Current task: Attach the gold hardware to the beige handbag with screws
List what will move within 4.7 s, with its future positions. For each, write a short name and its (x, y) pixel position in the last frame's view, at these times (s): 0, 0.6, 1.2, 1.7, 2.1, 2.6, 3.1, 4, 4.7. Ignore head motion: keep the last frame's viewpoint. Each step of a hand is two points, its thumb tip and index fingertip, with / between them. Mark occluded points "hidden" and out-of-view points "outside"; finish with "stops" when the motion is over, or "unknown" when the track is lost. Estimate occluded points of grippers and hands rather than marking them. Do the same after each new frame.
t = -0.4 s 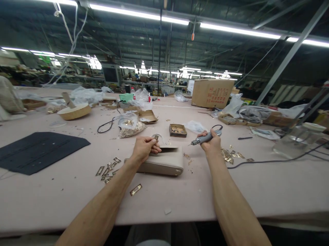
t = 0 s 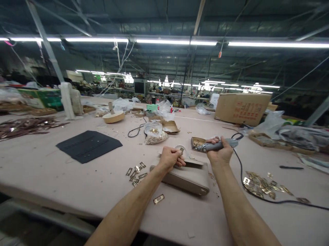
grey electric screwdriver: (217, 146) (209, 144) (208, 144) (211, 139) (206, 138) (202, 140) (232, 133) (240, 163) (239, 164)
right hand: (222, 139)/(222, 140) (211, 136)/(212, 139) (210, 136)/(211, 139) (208, 131)/(210, 133) (194, 135)/(197, 134) (187, 138)/(191, 138) (229, 125)/(224, 128) (240, 155)/(244, 158) (238, 156)/(242, 158)

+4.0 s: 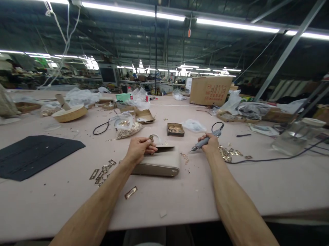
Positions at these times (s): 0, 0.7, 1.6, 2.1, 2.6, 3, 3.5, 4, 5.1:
grey electric screwdriver: (206, 141) (205, 142) (190, 129) (171, 128) (171, 128) (171, 129) (172, 128) (172, 128) hidden
left hand: (154, 141)/(154, 142) (154, 141)/(154, 142) (152, 144)/(153, 143) (150, 146)/(153, 143) (150, 147)/(153, 143) (150, 147)/(152, 142) (150, 146)/(152, 142) (150, 146)/(152, 142) (151, 143)/(152, 142)
right hand: (205, 134)/(208, 135) (204, 134)/(207, 136) (191, 122)/(195, 125) (172, 121)/(174, 123) (171, 121)/(173, 123) (171, 121)/(173, 124) stops

